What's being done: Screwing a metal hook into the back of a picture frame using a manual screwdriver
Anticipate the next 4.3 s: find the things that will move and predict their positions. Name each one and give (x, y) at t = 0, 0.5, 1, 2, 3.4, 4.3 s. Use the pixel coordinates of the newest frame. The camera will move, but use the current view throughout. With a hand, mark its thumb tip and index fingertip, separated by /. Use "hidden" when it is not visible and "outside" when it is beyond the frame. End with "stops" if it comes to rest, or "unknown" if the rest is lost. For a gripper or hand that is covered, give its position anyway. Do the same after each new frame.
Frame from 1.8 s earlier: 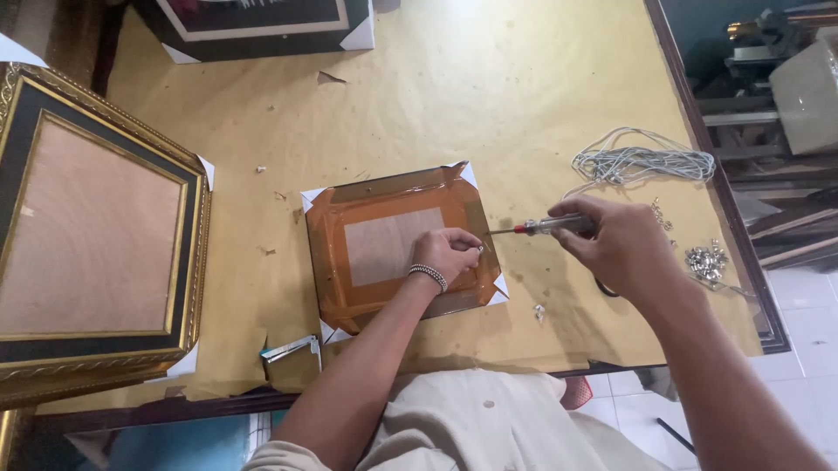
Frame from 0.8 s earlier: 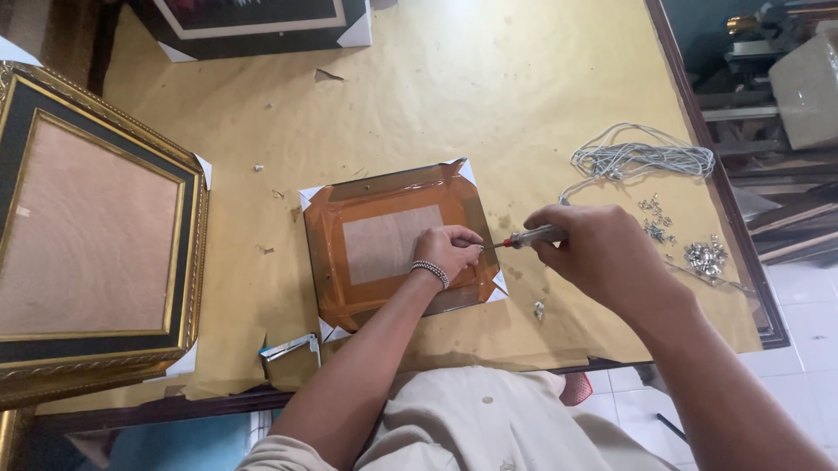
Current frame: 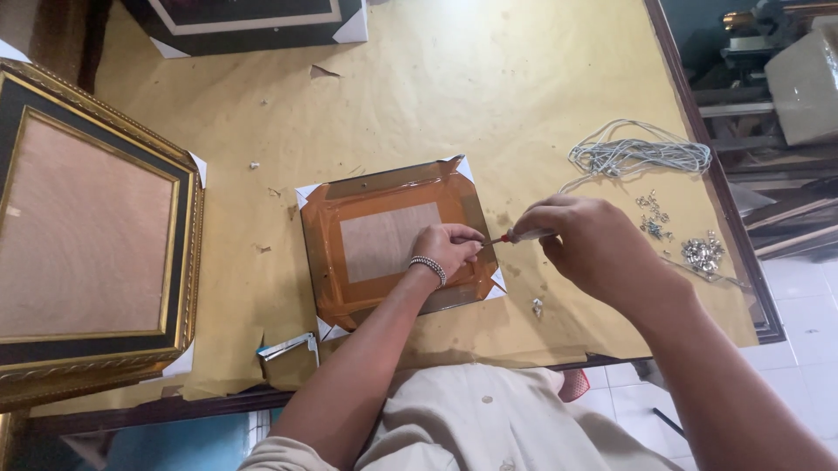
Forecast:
screwdriver with clear handle and red collar: (521, 235) (517, 235) (515, 234) (511, 229) (500, 239) (490, 238)
right hand: (544, 240)/(520, 233) (541, 232)/(509, 226) (540, 233)/(508, 227) (533, 230)/(511, 227) (533, 235)/(514, 243) (526, 236)/(525, 245)

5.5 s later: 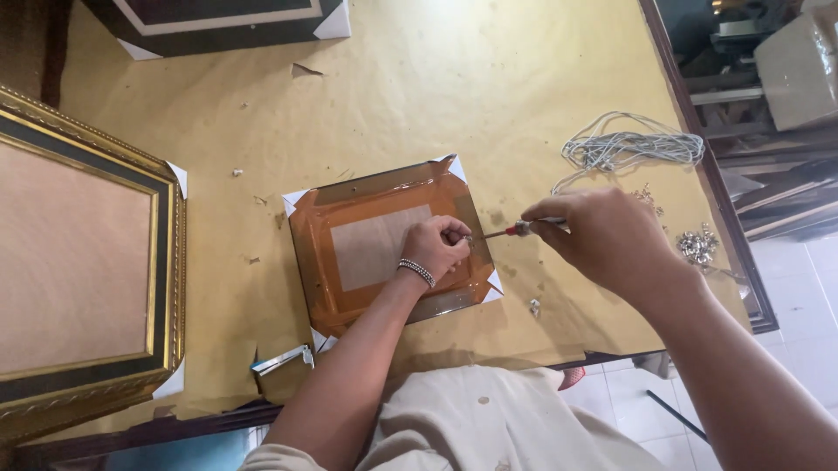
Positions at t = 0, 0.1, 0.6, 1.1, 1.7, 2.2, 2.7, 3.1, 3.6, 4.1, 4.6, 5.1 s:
screwdriver with clear handle and red collar: (524, 228) (521, 230) (518, 235) (517, 239) (498, 237) (491, 235) (495, 241) (499, 238) (504, 239) (489, 243) (485, 249) (489, 239)
right hand: (541, 228)/(533, 224) (538, 232)/(531, 226) (532, 237)/(523, 232) (532, 249)/(511, 236) (519, 241)/(500, 241) (497, 227)/(519, 224) (502, 234)/(508, 236) (533, 229)/(505, 241) (536, 248)/(502, 226) (499, 242)/(509, 224) (511, 237)/(503, 224) (494, 231)/(503, 232)

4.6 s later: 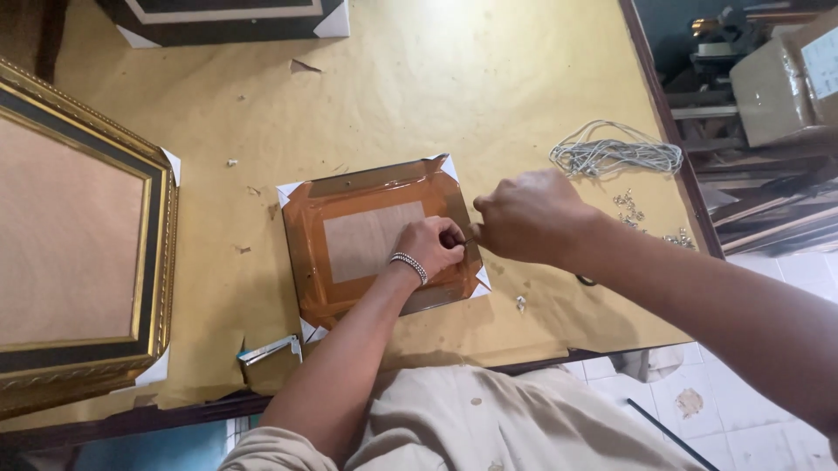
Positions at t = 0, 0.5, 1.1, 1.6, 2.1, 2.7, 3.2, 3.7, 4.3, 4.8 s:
screwdriver with clear handle and red collar: (477, 238) (481, 229) (483, 228) (483, 230) (480, 226) (483, 227) (505, 224) (523, 222) (511, 230) (502, 219)
right hand: (502, 226)/(495, 215) (486, 221)/(494, 222) (486, 220)/(502, 224) (491, 226)/(492, 233) (502, 219)/(483, 230) (510, 215)/(490, 225) (515, 210)/(515, 216) (541, 230)/(531, 217) (525, 238)/(509, 228) (521, 221)/(498, 211)

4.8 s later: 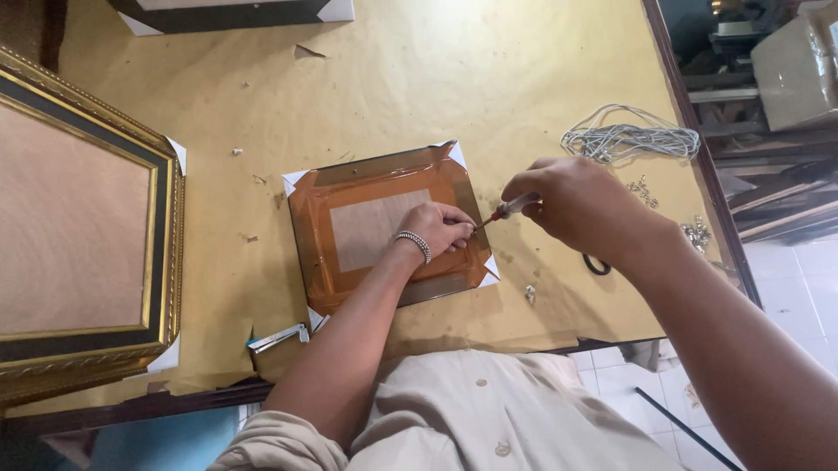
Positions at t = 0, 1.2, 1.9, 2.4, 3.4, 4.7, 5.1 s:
screwdriver with clear handle and red collar: (509, 208) (496, 218) (497, 221) (492, 221) (512, 216) (500, 221) (500, 218)
right hand: (529, 211)/(505, 200) (517, 217)/(493, 218) (510, 216)/(500, 217) (528, 214)/(502, 223) (532, 226)/(507, 198) (532, 217)/(503, 225) (498, 199)/(519, 205)

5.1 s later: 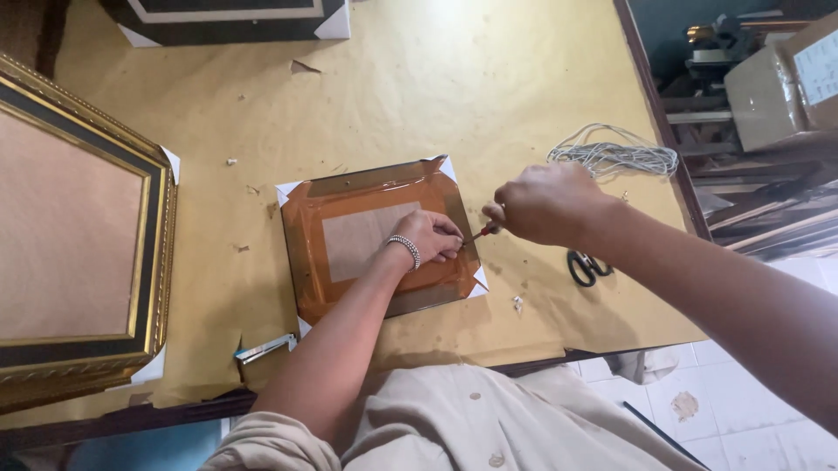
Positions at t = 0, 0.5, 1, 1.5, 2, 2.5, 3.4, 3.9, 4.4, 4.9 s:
screwdriver with clear handle and red collar: (492, 228) (487, 229) (488, 224) (484, 229) (493, 229) (495, 245) (494, 240) (498, 240) (494, 235) (488, 237)
right hand: (491, 209)/(511, 215) (492, 210)/(496, 212) (506, 215)/(492, 220) (511, 219)/(476, 232) (497, 240)/(496, 208) (503, 247)/(506, 246) (502, 243)/(496, 235) (506, 244)/(497, 236) (521, 233)/(489, 236) (487, 226)/(513, 235)

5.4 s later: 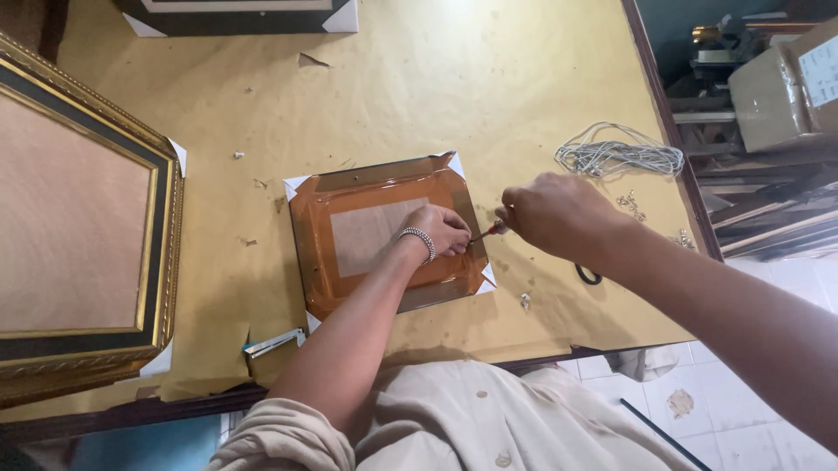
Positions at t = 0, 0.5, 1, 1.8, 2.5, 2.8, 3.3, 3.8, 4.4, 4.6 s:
right hand: (507, 213)/(505, 211) (503, 232)/(502, 233) (502, 227)/(501, 234) (525, 239)/(507, 211) (521, 229)/(499, 234) (505, 227)/(524, 226) (502, 228)/(501, 231) (508, 235)/(502, 233) (507, 234)/(501, 234) (509, 229)/(522, 205)

